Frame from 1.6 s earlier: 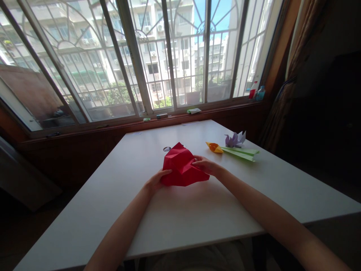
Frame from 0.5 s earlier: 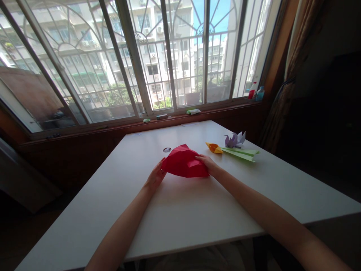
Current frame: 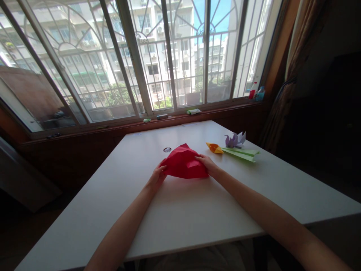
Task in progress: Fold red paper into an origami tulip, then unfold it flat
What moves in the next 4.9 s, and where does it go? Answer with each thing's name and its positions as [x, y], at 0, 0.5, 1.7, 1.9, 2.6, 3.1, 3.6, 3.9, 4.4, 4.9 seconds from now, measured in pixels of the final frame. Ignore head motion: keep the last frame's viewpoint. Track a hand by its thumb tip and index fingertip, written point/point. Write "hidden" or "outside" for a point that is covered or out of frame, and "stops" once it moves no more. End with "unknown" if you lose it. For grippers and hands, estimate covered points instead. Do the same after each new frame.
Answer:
red paper sheet: [183, 163] [185, 161] [182, 162] [180, 163] [178, 160] [178, 169] [183, 178] [181, 178] [180, 176] [179, 174]
left hand: [168, 166]/[169, 159] [167, 163]/[170, 162] [177, 163]/[182, 160] [175, 167]/[178, 160] [167, 163]/[168, 160] [160, 163]/[160, 163] [158, 164]/[157, 161] [158, 168]/[155, 164] [154, 169]/[151, 166] [177, 177]/[179, 169]
right hand: [193, 158]/[193, 156] [194, 155]/[195, 154] [194, 155]/[193, 153] [193, 155]/[190, 155] [194, 156]/[193, 151] [196, 161]/[195, 155] [198, 167]/[194, 161] [200, 169]/[195, 161] [201, 166]/[200, 157] [201, 164]/[195, 153]

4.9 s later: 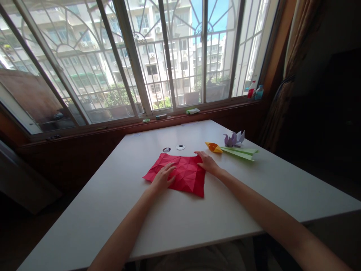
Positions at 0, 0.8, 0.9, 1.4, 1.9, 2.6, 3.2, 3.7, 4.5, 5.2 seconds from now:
red paper sheet: [178, 174] [178, 173] [178, 172] [176, 175] [179, 179] [185, 184] [189, 193] stops
left hand: [176, 177]/[178, 169] [182, 180]/[183, 170] [181, 179]/[181, 170] [165, 171]/[161, 165] [169, 170]/[163, 171] [181, 178]/[181, 169] [179, 175]/[180, 175] [181, 177]/[181, 168] stops
right hand: [200, 163]/[194, 153] [180, 174]/[174, 168] [179, 176]/[175, 168] [187, 167]/[191, 158] [193, 163]/[194, 152] [185, 172]/[186, 162] [184, 174]/[179, 170] stops

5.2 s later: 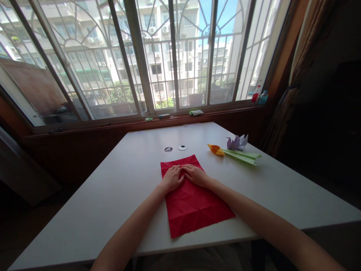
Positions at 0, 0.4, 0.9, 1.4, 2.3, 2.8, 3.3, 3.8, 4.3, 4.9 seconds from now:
red paper sheet: [190, 193] [190, 192] [190, 193] [190, 193] [197, 185] [196, 179] [192, 176] [186, 174] stops
left hand: [184, 176]/[184, 168] [184, 176]/[184, 167] [178, 171]/[176, 173] [171, 172]/[168, 174] [181, 175]/[183, 173] [183, 176]/[183, 168] stops
right hand: [185, 174]/[179, 169] [185, 174]/[180, 167] [186, 172]/[184, 166] [191, 168]/[195, 167] [187, 174]/[181, 171] [183, 177]/[183, 165] [193, 166]/[192, 156] [188, 170]/[189, 161] [193, 165]/[196, 162] [194, 165]/[196, 159]

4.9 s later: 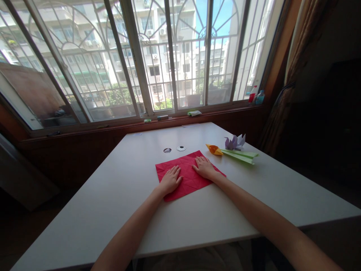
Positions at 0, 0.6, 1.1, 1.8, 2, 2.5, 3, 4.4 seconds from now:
red paper sheet: [185, 173] [185, 181] [186, 181] [190, 189] [191, 191] [190, 190] [186, 186] [181, 172]
left hand: [183, 177]/[181, 169] [181, 174]/[180, 173] [181, 176]/[180, 168] [180, 172]/[176, 175] [179, 174]/[180, 170] [180, 174]/[177, 167] [180, 174]/[175, 166] [182, 176]/[178, 168]
right hand: [193, 165]/[195, 160] [184, 174]/[179, 170] [184, 172]/[189, 163] [184, 174]/[179, 169] [182, 178]/[176, 171] [186, 172]/[193, 162] [181, 178]/[177, 168] [184, 176]/[184, 164]

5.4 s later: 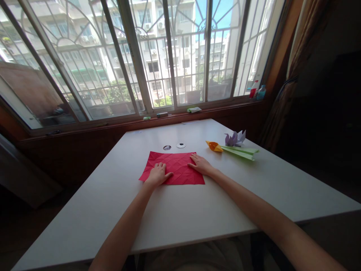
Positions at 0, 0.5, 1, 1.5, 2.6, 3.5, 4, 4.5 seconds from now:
red paper sheet: [173, 168] [173, 167] [165, 163] [149, 159] [136, 155] stops
yellow origami boat: [214, 147] [214, 147] [214, 147] [214, 147] [210, 145] [177, 159] [177, 162] [179, 163]
left hand: [173, 173]/[167, 168] [173, 173]/[166, 168] [169, 169]/[161, 168] [160, 166]/[154, 163] [162, 164]/[157, 155] [167, 160]/[168, 157] [168, 164]/[169, 164] [170, 165]/[172, 165]
right hand: [187, 165]/[189, 157] [187, 161]/[193, 153] [192, 153]/[194, 151] [192, 155]/[193, 153] [215, 151]/[212, 145] [186, 157]/[184, 157] [186, 157]/[184, 161] [186, 157]/[184, 162]

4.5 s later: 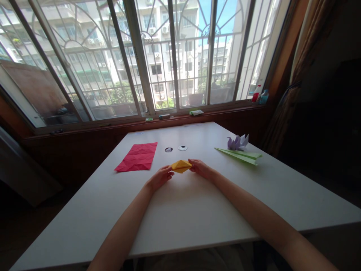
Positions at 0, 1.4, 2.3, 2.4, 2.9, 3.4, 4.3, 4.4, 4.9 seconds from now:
left hand: [172, 168]/[174, 168] [177, 169]/[179, 166] [179, 169]/[178, 163] [179, 169]/[177, 161] [181, 169]/[178, 160] [178, 167]/[178, 161] stops
right hand: [189, 160]/[186, 165] [180, 169]/[181, 169] [181, 169]/[181, 170] stops

